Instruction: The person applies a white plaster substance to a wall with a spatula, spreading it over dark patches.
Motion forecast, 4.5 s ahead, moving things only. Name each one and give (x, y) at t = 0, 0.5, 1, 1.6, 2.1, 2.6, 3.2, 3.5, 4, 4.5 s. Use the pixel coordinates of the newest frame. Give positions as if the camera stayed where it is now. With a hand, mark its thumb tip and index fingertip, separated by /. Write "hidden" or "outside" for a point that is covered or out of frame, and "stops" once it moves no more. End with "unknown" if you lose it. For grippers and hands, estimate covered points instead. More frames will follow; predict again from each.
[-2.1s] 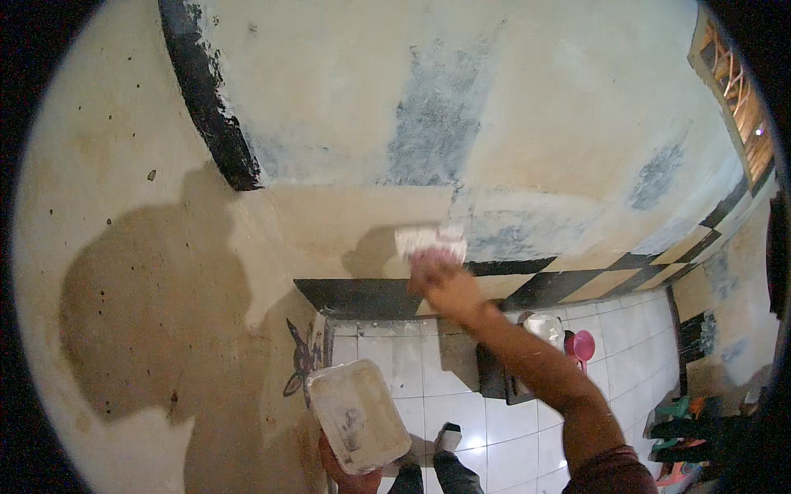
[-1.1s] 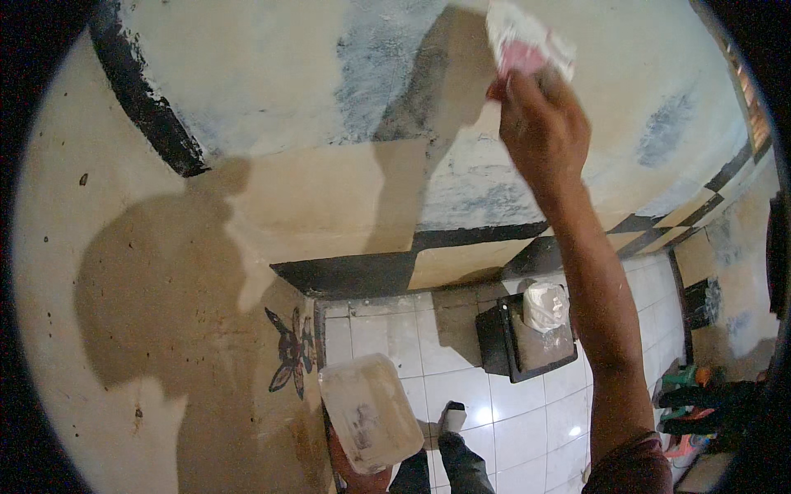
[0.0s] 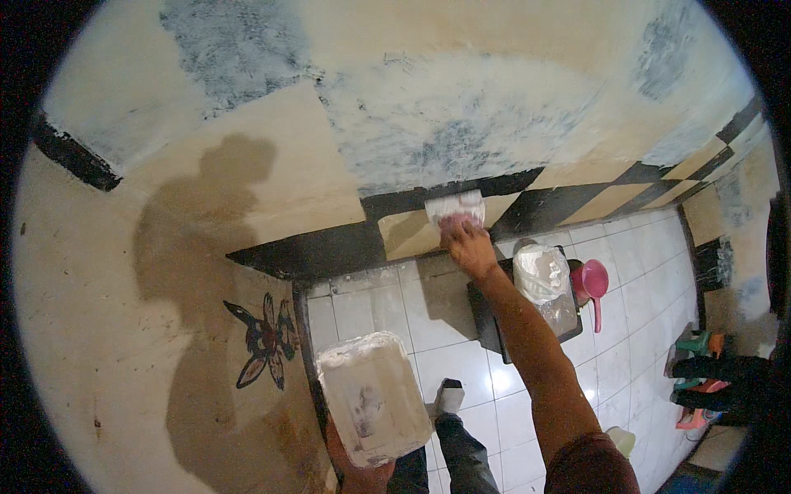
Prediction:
red plastic spatula: (456, 214) (497, 67) (506, 88) (455, 213) (442, 228) (488, 223) (369, 314) (505, 368) (673, 289) hidden
rectangular plastic plaster tub: (373, 398) (384, 383) (398, 379) (395, 408) (401, 396) (391, 395) (358, 423) (353, 415) (326, 454) outside
left hand: (328, 416)/(351, 387) (342, 409)/(361, 377) (358, 404)/(374, 373) (362, 428)/(379, 401) (365, 416)/(381, 389) (352, 414)/(368, 387) (318, 436)/(334, 403) (305, 442)/(329, 402) (240, 471)/(288, 427) outside
right hand: (448, 239)/(442, 224) (477, 115)/(478, 110) (490, 146)/(493, 144) (447, 248)/(447, 241) (434, 256)/(432, 245) (474, 244)/(474, 240) (367, 326)/(369, 318) (524, 372)/(519, 362) (722, 301)/(684, 260) unknown

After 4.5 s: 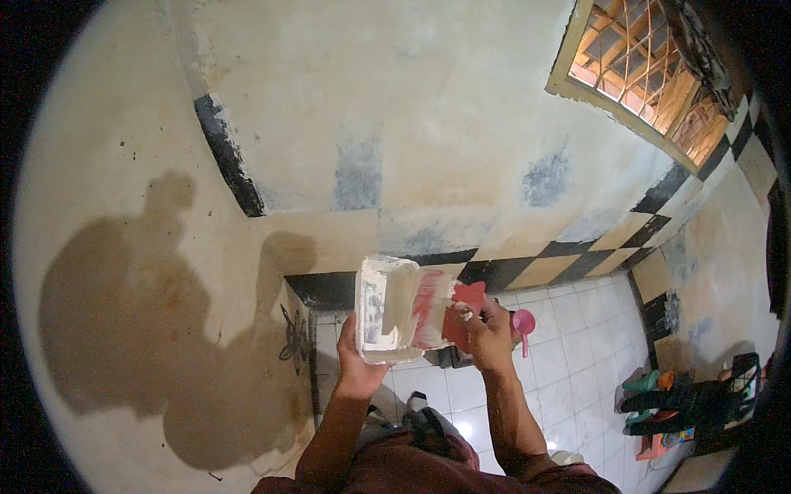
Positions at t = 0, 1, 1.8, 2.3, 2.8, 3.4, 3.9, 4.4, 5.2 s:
red plastic spatula: (445, 311) (433, 313) (425, 324) (428, 317) (418, 325) (416, 316) (423, 312) (433, 307) (415, 314)
left hand: (350, 315)/(379, 304) (343, 302)/(369, 291) (353, 306)/(379, 298) (356, 309)/(379, 301) (348, 308)/(372, 301) (339, 303)/(368, 293) (343, 302)/(371, 294) (338, 303)/(371, 292) (351, 303)/(379, 300)
right hand: (464, 303)/(457, 297) (447, 311)/(445, 304) (443, 318)/(443, 313) (445, 313)/(438, 310) (432, 323)/(434, 315) (426, 321)/(427, 314) (429, 321)/(431, 307) (440, 321)/(441, 310) (427, 315)/(422, 308)

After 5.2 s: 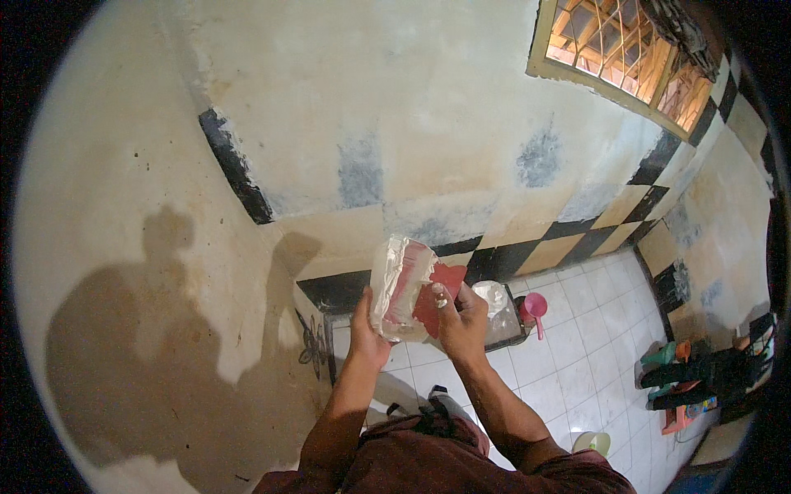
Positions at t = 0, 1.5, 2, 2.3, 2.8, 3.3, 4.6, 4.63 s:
red plastic spatula: (424, 289) (466, 247) (449, 245) (420, 244) (381, 240) (343, 74) outside outside
rectangular plastic plaster tub: (398, 291) (417, 271) (401, 264) (370, 261) (343, 270) (317, 257) (362, 232) (366, 230)
left hand: (364, 289)/(390, 285) (384, 277)/(408, 267) (366, 272)/(393, 264) (336, 266)/(366, 261) (308, 271)/(341, 265) (283, 267)/(314, 253) (328, 239)/(357, 227) (332, 237)/(360, 225)
right hand: (435, 288)/(430, 284) (484, 250)/(473, 247) (466, 248)/(455, 241) (439, 248)/(431, 239) (399, 243)/(395, 237) (370, 65)/(360, 77) outside outside

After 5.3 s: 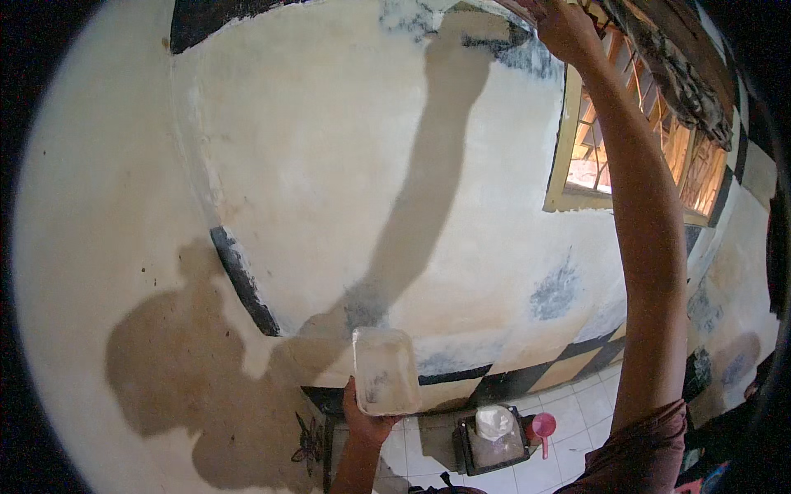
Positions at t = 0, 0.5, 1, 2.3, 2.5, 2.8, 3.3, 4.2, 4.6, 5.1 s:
red plastic spatula: (509, 9) (453, 47) (505, 72) (526, 60) (516, 115) (535, 62) (492, 29) (487, 115) (460, 22) (433, 39)
rectangular plastic plaster tub: (386, 370) (369, 374) (374, 371) (389, 366) (393, 367) (394, 376) (388, 378) (387, 373) (366, 361) (363, 353)
left hand: (349, 379)/(380, 364) (332, 384)/(360, 366) (339, 379)/(368, 365) (353, 375)/(384, 358) (360, 380)/(385, 362) (358, 384)/(384, 366) (354, 391)/(379, 370) (352, 381)/(379, 365) (330, 368)/(360, 354) (328, 357)/(358, 344)
right hand: (539, 16)/(534, 5) (490, 60)/(462, 45) (529, 87)/(511, 78) (530, 94)/(520, 78) (520, 141)/(509, 134) (570, 88)/(546, 61) (519, 43)/(493, 32) (517, 138)/(489, 123) (484, 36)/(471, 32) (461, 60)/(432, 43)

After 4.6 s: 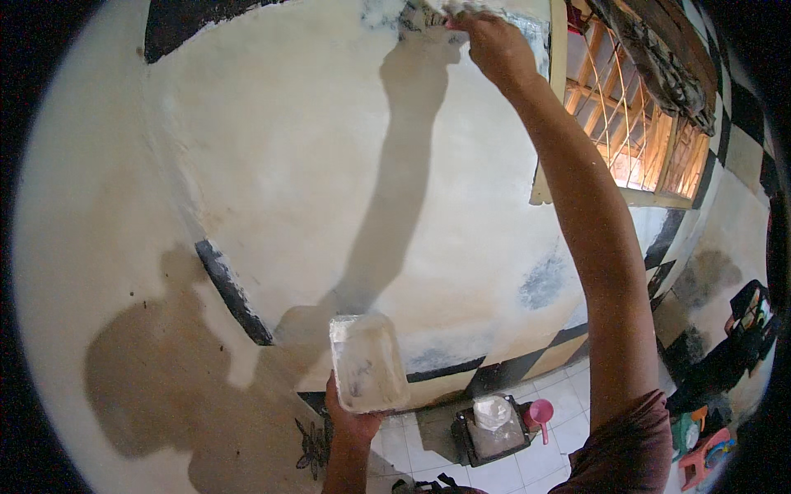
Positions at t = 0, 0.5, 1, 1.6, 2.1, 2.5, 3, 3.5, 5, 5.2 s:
red plastic spatula: (447, 16) (422, 35) (404, 125) (392, 24) (523, 90) (493, 42) (418, 30) (508, 33) (560, 40) (527, 19)
rectangular plastic plaster tub: (368, 363) (364, 355) (360, 356) (357, 355) (360, 354) (346, 364) (341, 361) (344, 354) (362, 349) (342, 356)
left hand: (333, 373)/(362, 357) (330, 363)/(358, 347) (324, 363)/(354, 349) (323, 362)/(354, 347) (327, 359)/(355, 344) (314, 374)/(342, 352) (304, 375)/(333, 354) (308, 366)/(337, 346) (329, 359)/(356, 341) (310, 370)/(335, 349)
right hand: (473, 30)/(459, 27) (451, 56)/(420, 39) (426, 154)/(404, 145) (400, 46)/(396, 43) (529, 97)/(533, 100) (486, 53)/(494, 56) (421, 49)/(419, 37) (534, 55)/(524, 48) (549, 48)/(560, 50) (511, 30)/(523, 33)

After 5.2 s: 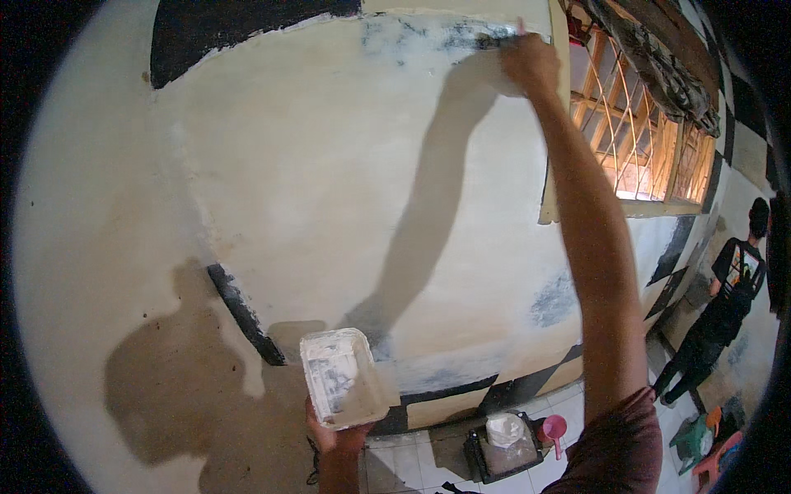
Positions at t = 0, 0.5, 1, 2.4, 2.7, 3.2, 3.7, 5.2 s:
red plastic spatula: (519, 33) (331, 25) (449, 39) (514, 41) (544, 90) (424, 43) (432, 54) (496, 56)
right hand: (503, 46)/(516, 48) (351, 68)/(347, 55) (475, 66)/(466, 55) (540, 69)/(532, 59) (545, 102)/(550, 105) (413, 71)/(421, 61) (443, 90)/(440, 81) (528, 79)/(522, 72)

